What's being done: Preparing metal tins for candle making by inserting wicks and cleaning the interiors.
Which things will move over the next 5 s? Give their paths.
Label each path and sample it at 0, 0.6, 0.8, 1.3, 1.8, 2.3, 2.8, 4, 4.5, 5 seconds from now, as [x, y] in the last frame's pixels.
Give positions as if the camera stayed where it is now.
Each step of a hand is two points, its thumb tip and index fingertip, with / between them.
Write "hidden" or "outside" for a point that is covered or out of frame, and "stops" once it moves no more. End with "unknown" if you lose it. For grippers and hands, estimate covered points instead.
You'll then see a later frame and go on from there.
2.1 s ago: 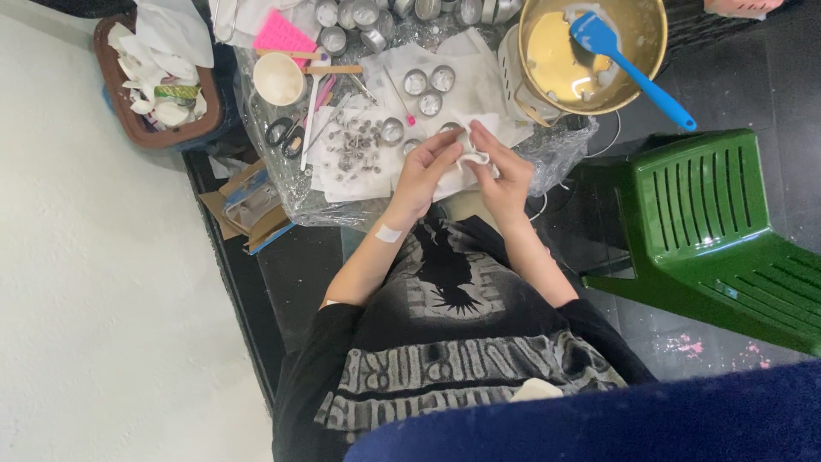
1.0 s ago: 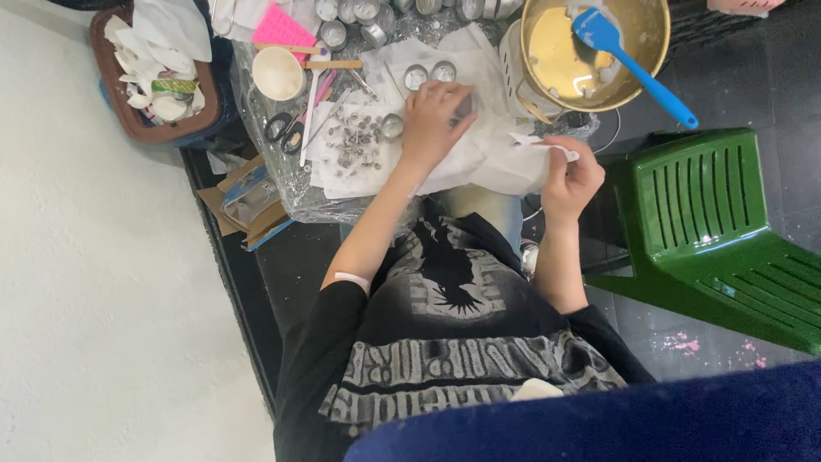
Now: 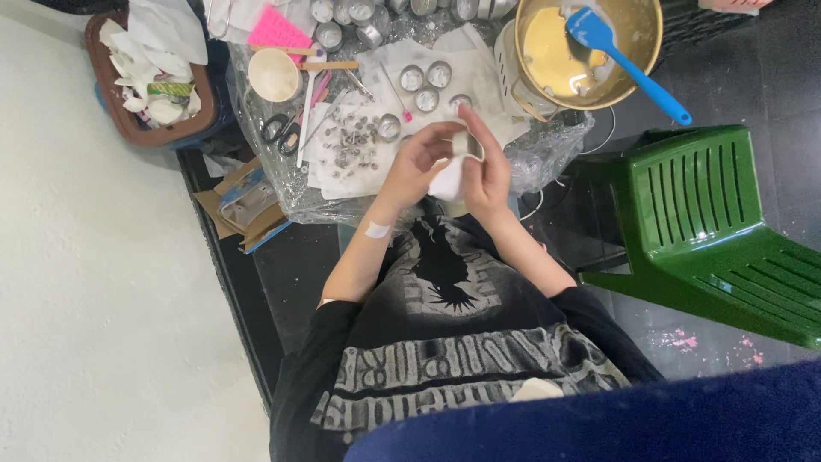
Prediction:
white paper tissue: [449, 180] [449, 184] [454, 181] [462, 182] [476, 173] [516, 165] [469, 209] [447, 167] [419, 21] hidden
small round metal tin: [466, 145] [464, 147] hidden hidden hidden [450, 116] stops
small round metal tin: [387, 127] [387, 127] [387, 127] [387, 127] [387, 127] [407, 126] [420, 126] stops
small round metal tin: [408, 142] [408, 142] [408, 142] [408, 142] [408, 142] [420, 143] [431, 145] hidden [455, 140] [455, 140]
left hand: [451, 160]/[457, 125] [454, 157]/[455, 132] [457, 156]/[456, 137] [468, 144]/[471, 128] [473, 140]/[476, 129] [436, 130]/[422, 103] [426, 138]/[419, 113] [449, 168]/[442, 123] [369, 61]/[363, 44] [372, 56]/[353, 34]
right hand: [482, 156]/[474, 115] [466, 158]/[472, 122] [475, 162]/[461, 135] [484, 153]/[475, 130] [502, 154]/[497, 139] [540, 140]/[539, 130] [428, 161]/[430, 157] [451, 135]/[450, 117] outside outside

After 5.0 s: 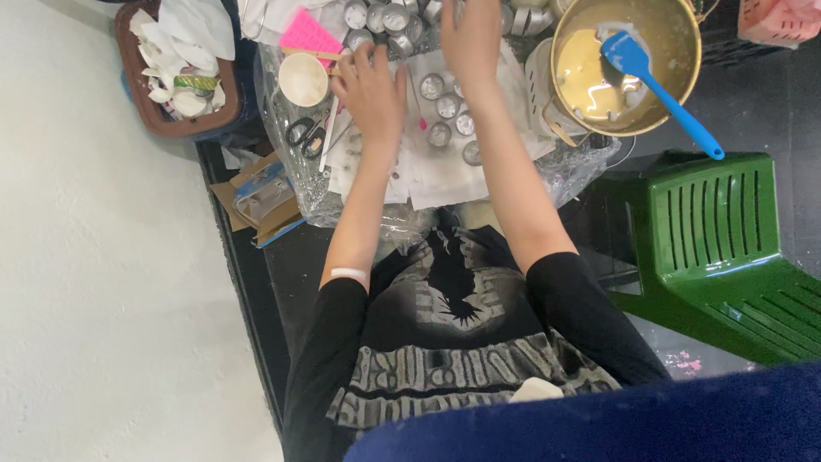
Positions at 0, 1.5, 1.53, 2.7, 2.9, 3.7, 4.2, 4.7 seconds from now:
small round metal tin: hidden [438, 132] [446, 135] [630, 110] [630, 115] [619, 122] [586, 148] [566, 157]
thin candle wick: hidden hidden hidden hidden hidden [623, 139] [587, 164] [566, 177]
left hand: [401, 69]/[384, 48] [411, 133]/[447, 111] [420, 133]/[454, 113] [609, 110]/[644, 87] [610, 114]/[645, 94] [594, 110]/[633, 123] [569, 149]/[594, 124] [550, 153]/[581, 131]
right hand: outside [490, 129]/[488, 117] [502, 136]/[501, 125] [658, 151]/[665, 150] [658, 146]/[666, 143] [638, 165]/[645, 161] [605, 185]/[608, 176] [578, 198]/[579, 188]

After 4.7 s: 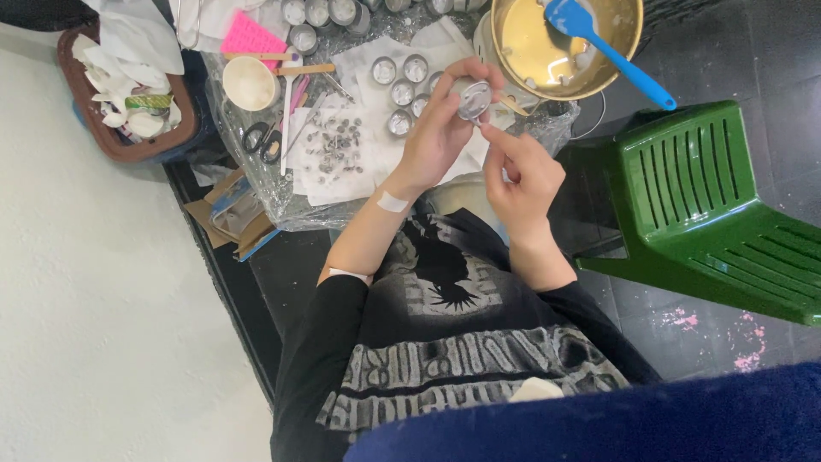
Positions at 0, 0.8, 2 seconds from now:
small round metal tin: [472, 99] [469, 104] [492, 104]
thin candle wick: [477, 121] [474, 126] [495, 125]
left hand: [454, 97]/[484, 71] [460, 115]/[474, 93] [482, 113]/[498, 82]
right hand: [495, 141]/[489, 128] [484, 148]/[485, 137] [503, 147]/[505, 136]

